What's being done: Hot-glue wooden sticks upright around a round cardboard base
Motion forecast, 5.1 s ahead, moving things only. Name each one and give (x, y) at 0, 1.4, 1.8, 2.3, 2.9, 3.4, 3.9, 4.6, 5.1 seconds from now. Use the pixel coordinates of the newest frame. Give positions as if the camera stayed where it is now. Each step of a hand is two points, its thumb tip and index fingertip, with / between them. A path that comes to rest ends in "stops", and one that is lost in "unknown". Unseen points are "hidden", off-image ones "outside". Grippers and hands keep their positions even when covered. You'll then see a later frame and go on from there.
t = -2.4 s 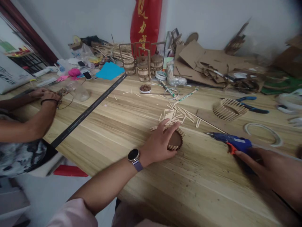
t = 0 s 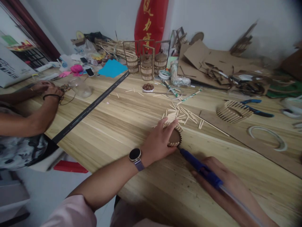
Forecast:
blue hot glue gun: (204, 171) (200, 171) (200, 171) (229, 162) (242, 153) (247, 155) stops
short wooden stick: hidden hidden hidden hidden hidden hidden (186, 119) (178, 145) (179, 144)
right hand: (195, 171)/(197, 173) (195, 173)/(195, 172) (195, 172)/(197, 172) (211, 159)/(209, 161) (241, 149)/(248, 157) (182, 121)/(179, 122) (189, 122)/(184, 121) (182, 145)/(180, 150) (182, 144)/(182, 149)

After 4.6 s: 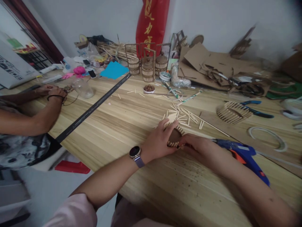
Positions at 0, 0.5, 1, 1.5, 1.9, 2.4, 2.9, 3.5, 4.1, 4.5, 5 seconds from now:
right hand: (183, 145)/(181, 150) (183, 144)/(183, 149) (184, 143)/(182, 149) (185, 144)/(176, 138) (185, 146)/(178, 142) (186, 147)/(179, 147) (184, 147)/(179, 147) (182, 145)/(176, 142) (181, 143)/(177, 146) (180, 144)/(176, 145) (239, 155)/(253, 158)

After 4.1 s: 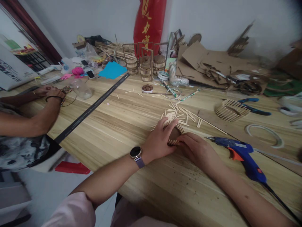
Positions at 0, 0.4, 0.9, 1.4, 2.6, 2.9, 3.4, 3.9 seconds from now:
blue hot glue gun: (240, 150) (240, 150) (239, 149) (243, 143) (208, 141) (208, 141) stops
right hand: (179, 141)/(175, 144) (178, 142)/(174, 144) (236, 152)/(251, 155) (241, 157)/(248, 153) (194, 144)/(207, 153) (195, 146)/(208, 156) (191, 144)/(201, 151) (193, 144)/(203, 148)

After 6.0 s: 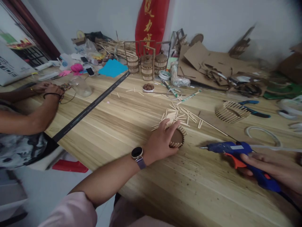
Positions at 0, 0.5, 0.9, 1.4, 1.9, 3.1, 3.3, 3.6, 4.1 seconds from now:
right hand: (236, 151)/(237, 161) (234, 149)/(236, 156) (189, 164)/(180, 157) (184, 161)/(177, 150) (183, 160)/(178, 149) (189, 160)/(179, 150) (189, 159)/(182, 154) (188, 160)/(186, 161) (186, 161)/(184, 162)

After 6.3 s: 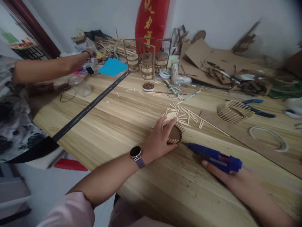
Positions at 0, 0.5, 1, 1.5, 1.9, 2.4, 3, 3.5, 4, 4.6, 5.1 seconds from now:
blue hot glue gun: (220, 160) (212, 159) (210, 159) (210, 159) (210, 160) (210, 159) (210, 159) (239, 158) (229, 157) stops
short wooden stick: hidden hidden hidden hidden hidden hidden hidden hidden hidden (197, 130) (187, 145)
right hand: (201, 159)/(199, 153) (197, 159)/(195, 155) (196, 159)/(194, 156) (196, 159)/(196, 160) (196, 158)/(198, 162) (196, 159)/(196, 160) (196, 158)/(196, 161) (222, 158)/(228, 170) (225, 140)/(241, 151) (199, 129)/(200, 134) (190, 142)/(188, 147)

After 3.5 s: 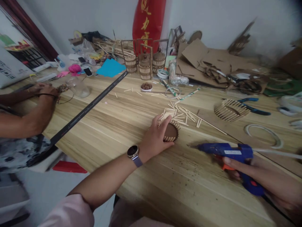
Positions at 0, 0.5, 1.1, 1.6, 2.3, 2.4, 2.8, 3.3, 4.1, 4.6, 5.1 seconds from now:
blue hot glue gun: (236, 156) (226, 155) (226, 155) (226, 155) (226, 155) (226, 155) (226, 155) (226, 155) (222, 160) (224, 159) (239, 151)
short wooden stick: hidden hidden (195, 129) (185, 144) (177, 141) (177, 141) hidden hidden hidden hidden hidden
left hand: (172, 143)/(172, 116) (173, 145)/(173, 117) (174, 146)/(175, 118) (174, 146)/(175, 118) (175, 146)/(175, 118) (175, 145)/(175, 118) (175, 146)/(176, 118) (176, 144)/(178, 119) (174, 144)/(176, 118) stops
right hand: (219, 157)/(226, 168) (222, 139)/(238, 148) (197, 128)/(198, 133) (187, 141)/(187, 146) (181, 142)/(179, 144) (180, 142)/(179, 145) (180, 141)/(178, 144) (179, 140)/(177, 143) (216, 156)/(222, 165) (227, 173)/(227, 170) (224, 161)/(229, 163)

